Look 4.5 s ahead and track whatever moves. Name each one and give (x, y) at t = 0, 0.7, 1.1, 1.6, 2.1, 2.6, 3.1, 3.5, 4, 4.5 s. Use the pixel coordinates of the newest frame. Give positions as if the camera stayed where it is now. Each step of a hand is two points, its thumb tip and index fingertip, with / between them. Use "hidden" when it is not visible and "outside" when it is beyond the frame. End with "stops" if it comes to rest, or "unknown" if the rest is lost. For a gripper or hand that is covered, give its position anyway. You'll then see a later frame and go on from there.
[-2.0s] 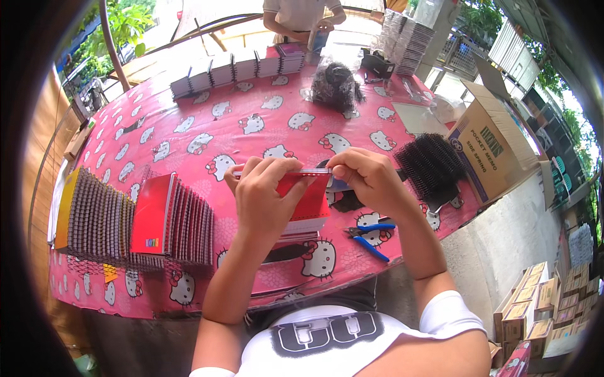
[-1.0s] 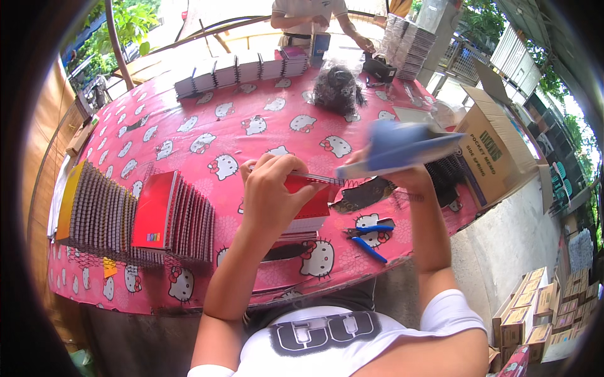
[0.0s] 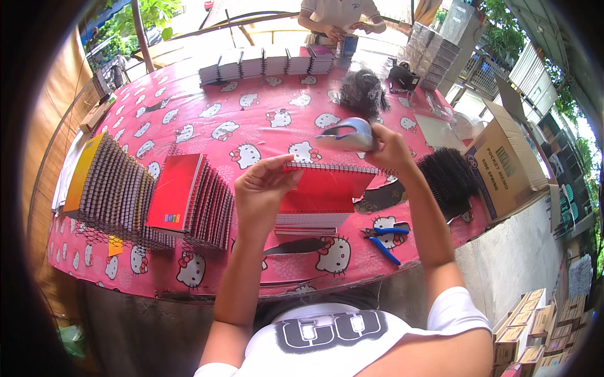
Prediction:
blue slide sandal: (345, 136) (364, 169) stops
blue-handled cutting pliers: (380, 238) (369, 236) (349, 249) (383, 245) stops
red notebook: (323, 188) (315, 189) (316, 195) (218, 166) (181, 187) (177, 190) stops
bundle of unbound red notebooks: hidden hidden hidden (310, 206) (310, 206) (321, 192) (338, 192) (340, 192) (327, 182) (320, 190)
black spiral coil: (338, 169) (335, 189) (338, 199) (272, 191) (213, 184) (207, 185) (207, 185) (207, 185) hidden hidden
left hand: (298, 175)/(290, 155) (333, 220)/(326, 217) (326, 224)/(328, 218) (175, 225)/(139, 200) (145, 203)/(155, 201) (281, 184)/(279, 179) (297, 196)/(288, 183) (300, 200)/(287, 185) (325, 203)/(273, 142) (312, 215)/(275, 156)
right hand: (367, 153)/(365, 136) (363, 253)/(373, 224) (356, 256)/(346, 244) (244, 162)/(224, 121) (192, 164)/(200, 130) (353, 179)/(344, 180) (366, 173)/(353, 181) (364, 176)/(353, 181) (339, 208)/(356, 156) (324, 223)/(343, 167)

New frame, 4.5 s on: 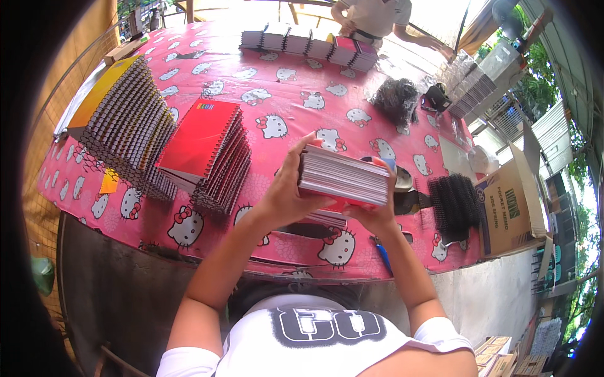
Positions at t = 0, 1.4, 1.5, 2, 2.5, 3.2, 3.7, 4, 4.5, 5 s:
red notebook: hidden hidden hidden (340, 180) (340, 180) (340, 180) (350, 180) (356, 182) (355, 184) (350, 185)
black spiral coil: hidden hidden hidden hidden hidden hidden (412, 183) (410, 179) (390, 184) (373, 186)
left hand: (330, 201)/(311, 133) (314, 165)/(296, 150) (316, 158)/(300, 145) (121, 162)/(154, 133) (121, 158)/(163, 130) (354, 152)/(359, 136) (351, 169)/(356, 156) (367, 172)/(362, 161) (369, 179)/(366, 167) (363, 183)/(362, 171)
right hand: (338, 213)/(369, 164) (341, 195)/(333, 168) (349, 187)/(348, 144) (214, 197)/(254, 127) (183, 208)/(227, 132) (414, 189)/(420, 186) (402, 191)/(406, 176) (399, 178)/(402, 166) (385, 188)/(395, 180) (381, 183)/(386, 170)

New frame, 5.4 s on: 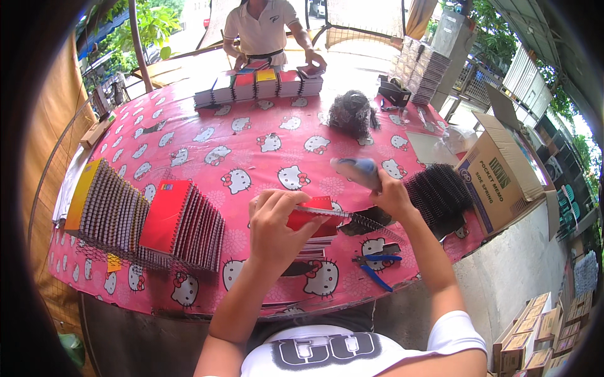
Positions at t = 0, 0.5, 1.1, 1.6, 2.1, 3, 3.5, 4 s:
blue slide sandal: (357, 172) (345, 168) (335, 164) (328, 160) (334, 160) (343, 194) stops
blue-handled cutting pliers: (372, 265) (372, 265) (372, 265) (372, 265) (372, 265) (357, 261) (312, 276) (355, 261)
red notebook: (308, 221) (302, 216) (306, 210) (310, 211) (310, 213) (280, 214) (278, 217) (161, 213)
black spiral coil: (357, 219) (335, 202) (325, 194) (324, 193) (323, 195) (299, 209) (296, 214) (179, 212)
left hand: (321, 216)/(308, 201) (314, 206)/(299, 191) (298, 192)/(283, 175) (281, 196)/(274, 176) (280, 201)/(277, 184) (297, 241)/(288, 235) (269, 241)/(263, 245) (136, 230)/(134, 231)
right hand: (367, 191)/(375, 177) (359, 181)/(358, 167) (349, 180)/(340, 159) (331, 178)/(322, 156) (350, 175)/(349, 158) (352, 272)/(358, 247) (319, 270)/(305, 262) (382, 226)/(393, 208)

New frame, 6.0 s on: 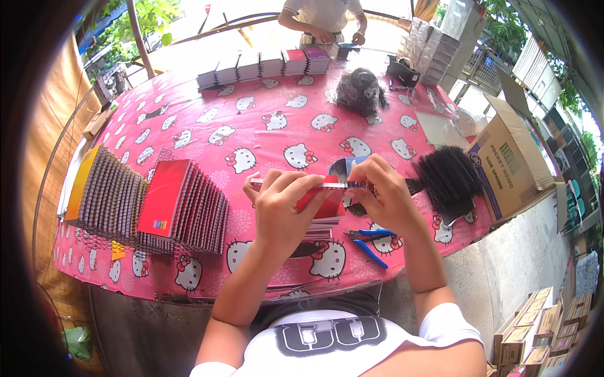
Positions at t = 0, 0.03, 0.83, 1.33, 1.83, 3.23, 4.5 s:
blue slide sandal: (353, 169) (353, 169) (353, 169) (383, 142) (410, 147) (328, 150) (368, 186)
blue-handled cutting pliers: (365, 241) (365, 241) (365, 241) (365, 241) (365, 241) (365, 241) (334, 254)
red notebook: (313, 200) (313, 199) (312, 204) (321, 199) (318, 198) (309, 197) (299, 195)
black spiral coil: (357, 186) (355, 186) (340, 192) (376, 191) (359, 185) (327, 179) (324, 190)
left hand: (322, 193)/(317, 178) (322, 193)/(317, 179) (329, 196)/(325, 186) (332, 191)/(320, 174) (327, 188)/(315, 169) (288, 183)/(278, 159) (308, 220)/(308, 217)
right hand: (347, 187)/(350, 178) (347, 189)/(350, 180) (350, 184)/(353, 177) (383, 164)/(385, 150) (380, 165)/(377, 148) (350, 159)/(343, 138) (341, 258)/(339, 236)

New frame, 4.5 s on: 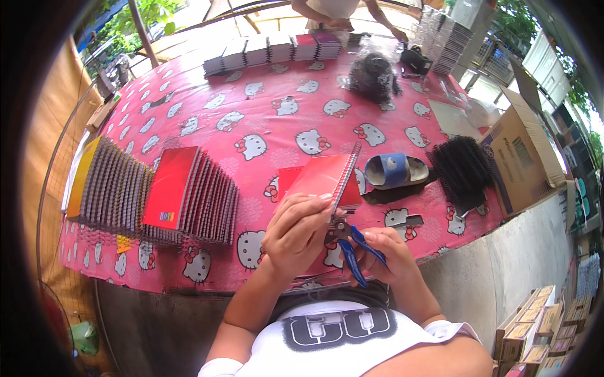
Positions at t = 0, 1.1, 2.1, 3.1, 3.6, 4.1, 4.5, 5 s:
blue slide sandal: (396, 171) (396, 171) (396, 171) (396, 171) (439, 143) (360, 136) (365, 134) (385, 168)
blue-handled cutting pliers: (352, 245) (374, 238) stops
red notebook: (319, 184) hidden (166, 188) stops
red notebook: hidden (321, 189) (334, 186) (330, 184) (340, 185) (336, 183) (331, 185) (314, 166)
black spiral coil: hidden hidden (374, 168) (376, 175) (386, 180) (357, 165) (346, 166) (340, 158)
left hand: (327, 210)/(328, 206) (207, 154)/(213, 112) (348, 170)/(340, 160) (343, 175)/(336, 151) (351, 178)/(339, 160) (315, 168)/(306, 148) (301, 172)/(296, 154) (333, 198)/(324, 193)
right hand: (360, 250)/(358, 226) (441, 161)/(445, 157) (377, 169)/(369, 158) (404, 155)/(404, 139) (408, 151)/(403, 130) (384, 152)/(376, 131) (374, 152)/(365, 126) (373, 243)/(383, 219)

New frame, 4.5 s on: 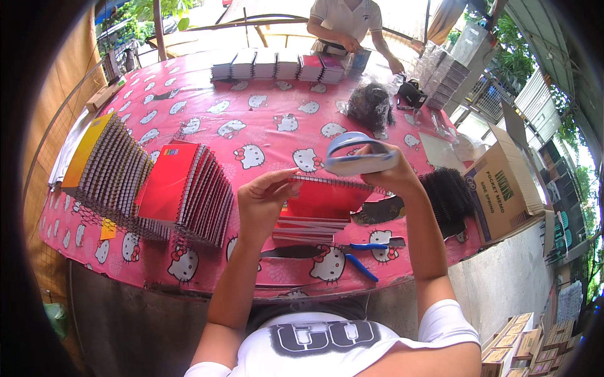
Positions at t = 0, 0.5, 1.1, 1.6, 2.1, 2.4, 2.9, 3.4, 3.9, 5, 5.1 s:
blue slide sandal: (360, 156) (373, 189) stops
blue-handled cutting pliers: (359, 254) (359, 254) (343, 258) (367, 252) stops
red notebook: (326, 199) (315, 178) (311, 201) (172, 188) (175, 175) (174, 178) (171, 175) stops
red notebook: hidden hidden hidden (308, 201) (308, 201) (308, 201) (308, 201) (321, 199) stops
black spiral coil: (340, 183) (338, 174) (336, 199) (196, 195) (196, 179) (196, 184) hidden hidden hidden hidden hidden
black spiral coil: hidden hidden hidden hidden hidden hidden hidden hidden (408, 195) (359, 193) (357, 194)
left hand: (298, 184)/(295, 167) (327, 210)/(321, 204) (326, 224)/(327, 219) (130, 197)/(132, 210) (132, 186)/(142, 182) (123, 197)/(142, 190) (135, 308)/(120, 245) (309, 201)/(301, 160) (339, 192)/(334, 184) (338, 198)/(335, 186) (337, 198)/(334, 186)
right hand: (365, 173)/(359, 148) (357, 258)/(367, 237) (351, 250)/(335, 244) (337, 239)/(341, 219) (199, 125)/(207, 133) (206, 120)/(207, 138) (338, 169)/(354, 154) (334, 198)/(348, 187) (414, 196)/(416, 188) (352, 196)/(360, 187) (351, 195)/(359, 186)

